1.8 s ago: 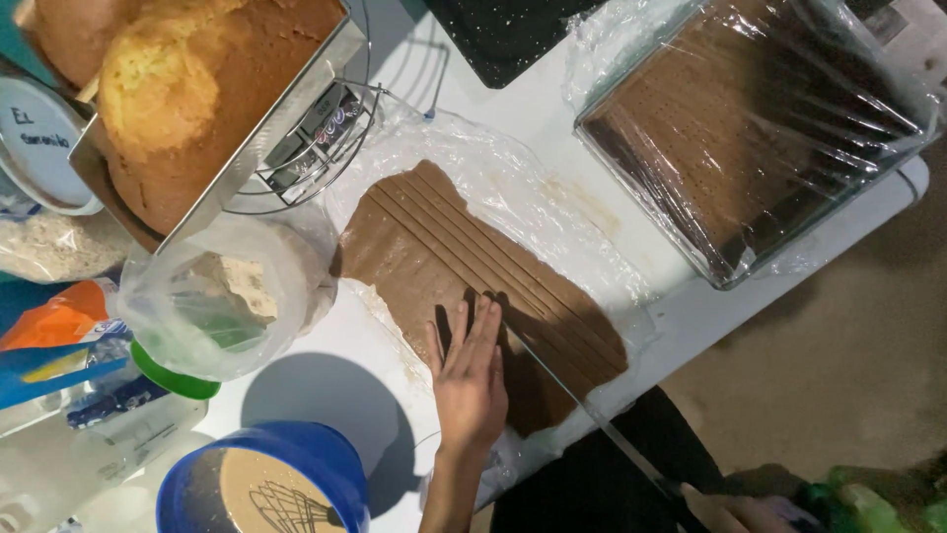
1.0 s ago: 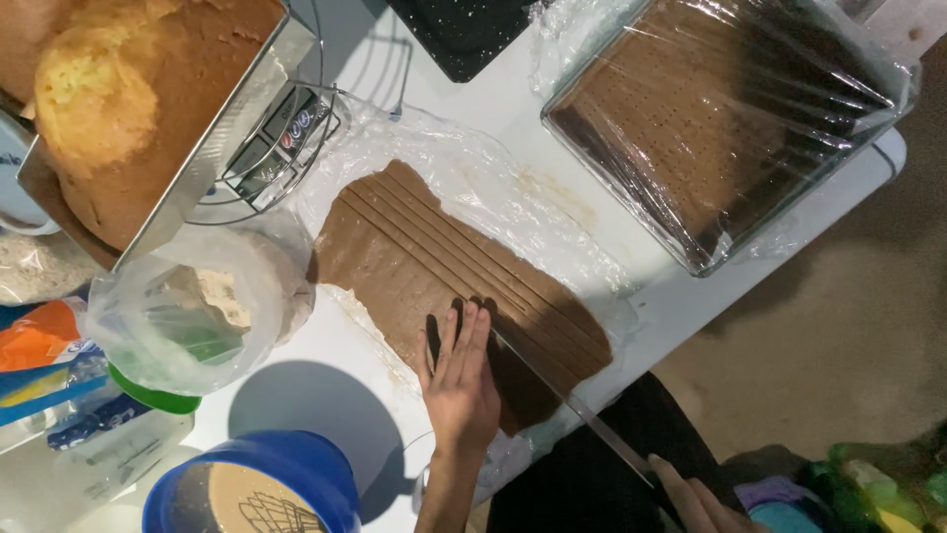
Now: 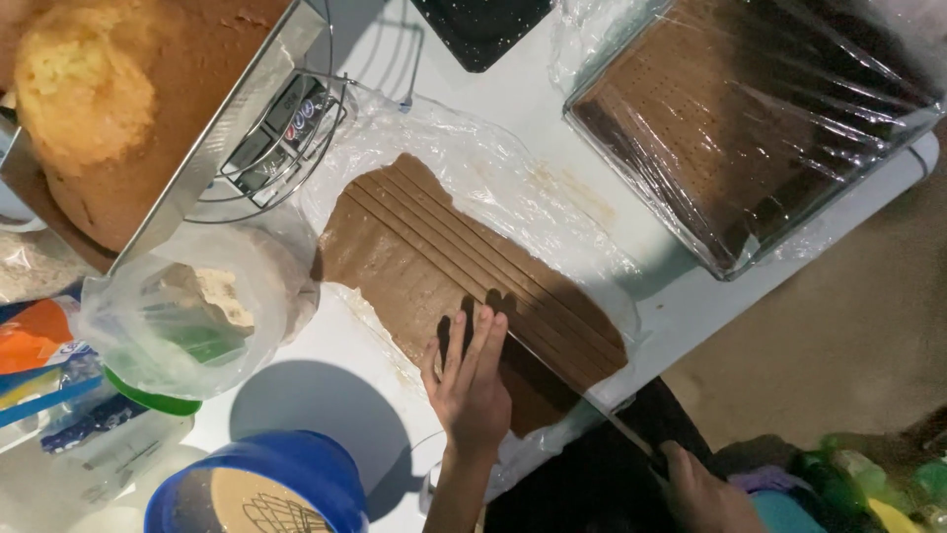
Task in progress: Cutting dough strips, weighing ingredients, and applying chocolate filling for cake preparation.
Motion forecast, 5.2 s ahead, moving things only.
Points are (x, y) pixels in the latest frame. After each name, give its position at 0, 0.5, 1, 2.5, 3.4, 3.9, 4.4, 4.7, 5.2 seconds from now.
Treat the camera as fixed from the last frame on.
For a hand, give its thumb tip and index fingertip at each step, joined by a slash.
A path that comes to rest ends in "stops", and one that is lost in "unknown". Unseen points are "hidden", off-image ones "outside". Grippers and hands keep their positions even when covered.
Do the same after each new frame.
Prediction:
long knife with black handle: (599, 407) (595, 394) (590, 379) (463, 307) stops
left hand: (478, 352)/(499, 319) (485, 363)/(498, 326) (452, 367)/(441, 319) (393, 284)/(364, 233) (394, 281)/(368, 232) stops

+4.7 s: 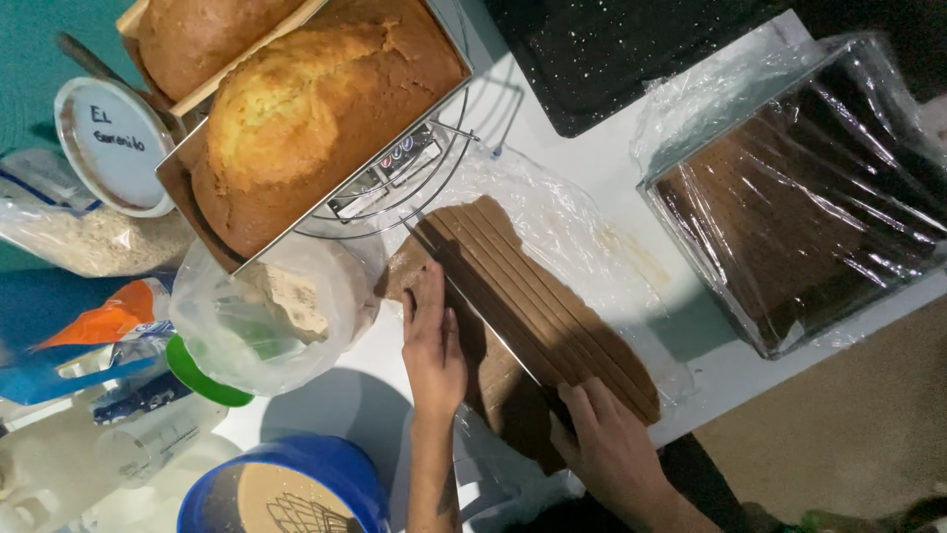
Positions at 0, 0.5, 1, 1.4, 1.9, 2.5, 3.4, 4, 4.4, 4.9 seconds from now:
long knife with black handle: (502, 341) (501, 341) (501, 340) (508, 339) (489, 331) (498, 329) stops
left hand: (448, 309)/(436, 264) (448, 309)/(434, 264) (429, 293)/(405, 253) (385, 281)/(369, 253) (407, 253)/(380, 224) (417, 252)/(394, 224) (422, 246)/(403, 218) stops
right hand: (553, 425)/(564, 391) (553, 424)/(563, 390) (553, 425)/(565, 393) (553, 419)/(566, 394) (533, 415)/(544, 394) (542, 412)/(551, 391) (546, 410)/(559, 397) (540, 404)/(559, 400) (537, 396)/(558, 394) (538, 405)/(556, 385)

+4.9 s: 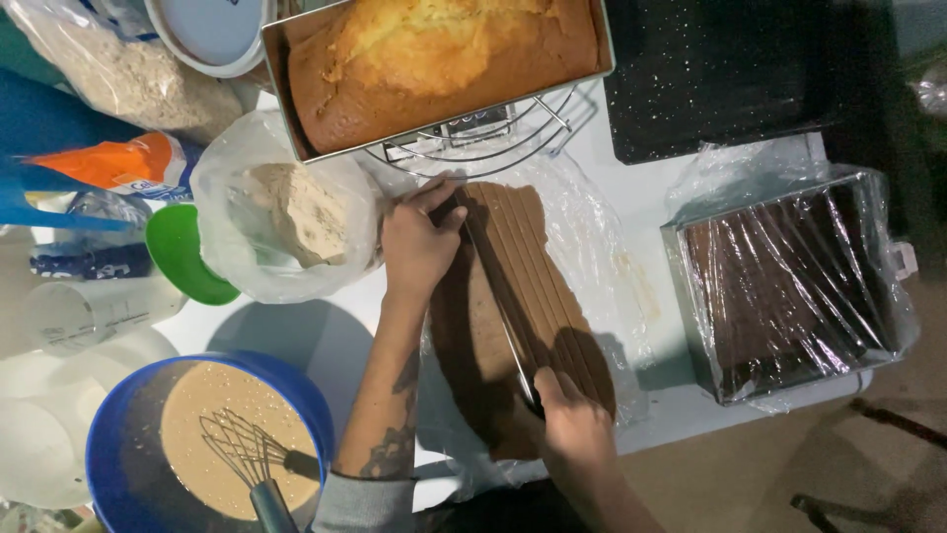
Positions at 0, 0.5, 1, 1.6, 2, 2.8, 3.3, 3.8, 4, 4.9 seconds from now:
long knife with black handle: (500, 311) (514, 350) (551, 429) (566, 469) (571, 482) (570, 475) (556, 455) (566, 468) stops
left hand: (462, 214)/(453, 182) (464, 225)/(457, 197) (471, 322)/(488, 287) (485, 350)/(504, 312) (493, 382)/(516, 344) (496, 421)/(531, 369) (494, 415)/(534, 363) (494, 411)/(535, 361) (493, 411)/(534, 361) (501, 432)/(542, 375)
right hand: (518, 399)/(538, 384) (531, 448)/(542, 395) (579, 530)/(580, 475) outside/(593, 493) outside/(594, 532) outside outside/(593, 503) outside/(594, 502) outside/(596, 500) outside/(584, 501)

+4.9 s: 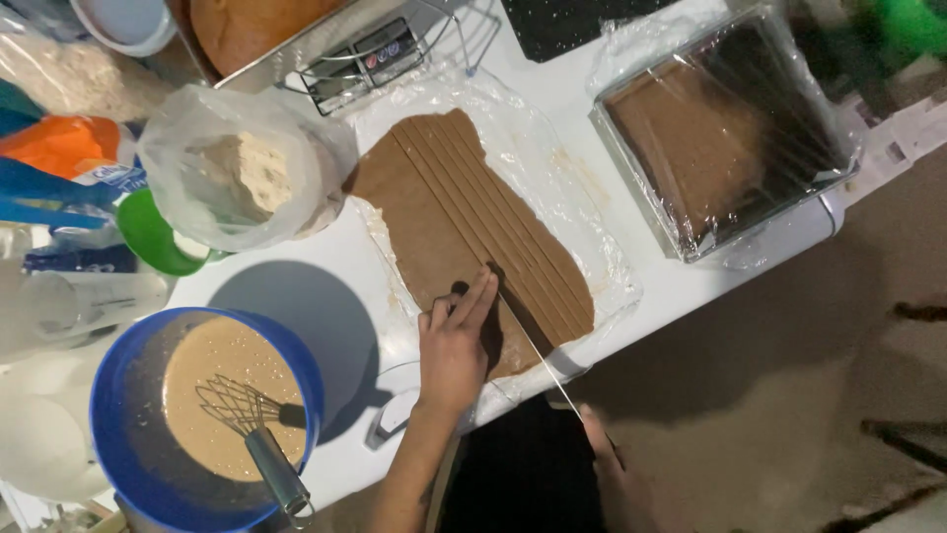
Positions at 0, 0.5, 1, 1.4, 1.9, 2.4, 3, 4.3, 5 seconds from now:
long knife with black handle: (562, 391) (565, 378) (553, 323) (498, 288) (445, 257) (444, 254) (446, 256) (450, 277) (449, 281)
left hand: (469, 342)/(491, 274) (458, 333)/(485, 266) (436, 276)/(403, 231) (402, 259)/(378, 218) (401, 214)/(380, 180) (411, 211)/(381, 174) (415, 210)/(384, 170) (421, 208)/(391, 169) (422, 207)/(393, 169)
right hand: (593, 452)/(586, 417) (618, 475)/(615, 423) (591, 424)/(588, 356) (531, 381)/(531, 315) (481, 337)/(454, 281) (498, 336)/(457, 283) (501, 335)/(463, 284) (483, 355)/(504, 313) (487, 364)/(491, 317)

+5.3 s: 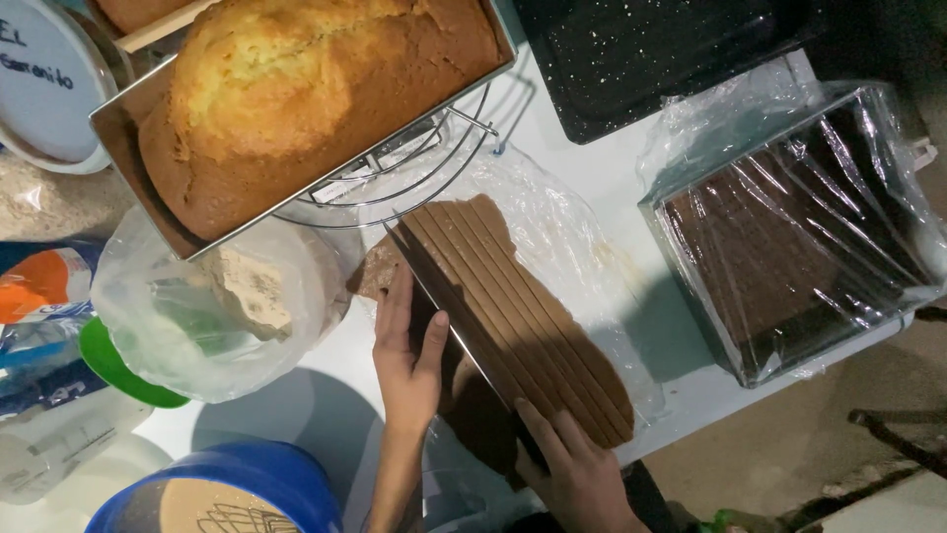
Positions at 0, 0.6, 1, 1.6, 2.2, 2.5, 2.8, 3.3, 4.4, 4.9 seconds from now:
long knife with black handle: (471, 358) (474, 352) (474, 350) (473, 353) (473, 349) (475, 349) (475, 347) (472, 361) (556, 484) (600, 531)
left hand: (444, 313)/(407, 265) (447, 314)/(406, 263) (440, 314)/(405, 261) (437, 314)/(408, 257) (439, 309)/(410, 256) (439, 311)/(411, 258) (440, 312)/(410, 259) (430, 315)/(404, 261) (471, 441)/(477, 378) (517, 496)/(533, 442)
right hand: (519, 452)/(521, 399) (525, 449)/(516, 396) (527, 450)/(508, 396) (519, 472)/(505, 398) (520, 460)/(506, 395) (518, 453)/(509, 393) (518, 445)/(508, 389) (524, 459)/(503, 400) outside/(575, 502) outside

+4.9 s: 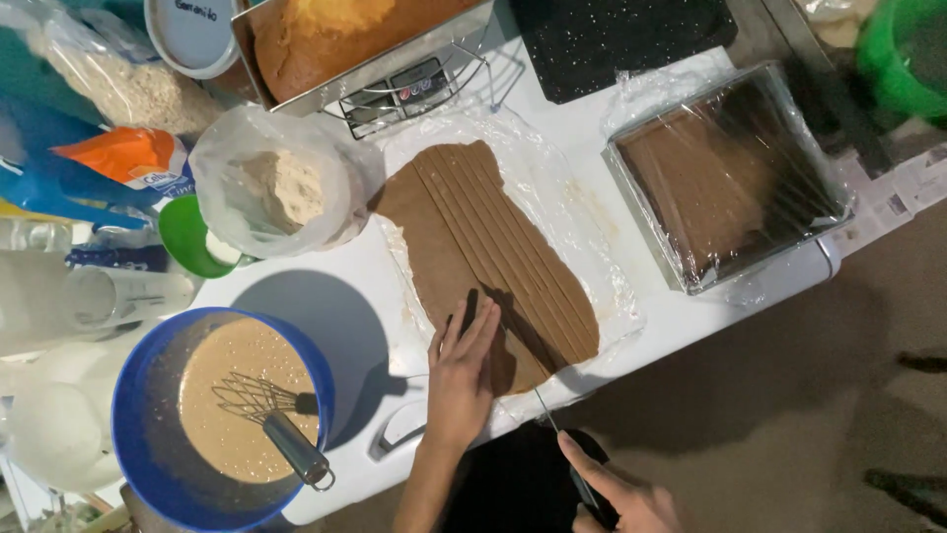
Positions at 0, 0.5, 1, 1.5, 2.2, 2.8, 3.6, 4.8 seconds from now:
long knife with black handle: (549, 416) (575, 447) (574, 447) (570, 440) (560, 427) (587, 386) (487, 302) (470, 277)
left hand: (479, 364)/(495, 305) (508, 392)/(523, 338) (506, 410)/(529, 345) (501, 408)/(525, 349) (505, 419)/(527, 354) (458, 373)/(432, 329) (422, 271)/(409, 236) (442, 248)/(413, 205)
right hand: (584, 508)/(571, 430) outside/(597, 469) (626, 516)/(603, 476) (611, 504)/(623, 493) (615, 514)/(597, 483) (617, 486)/(619, 449) (513, 383)/(508, 324) (493, 359)/(487, 310)

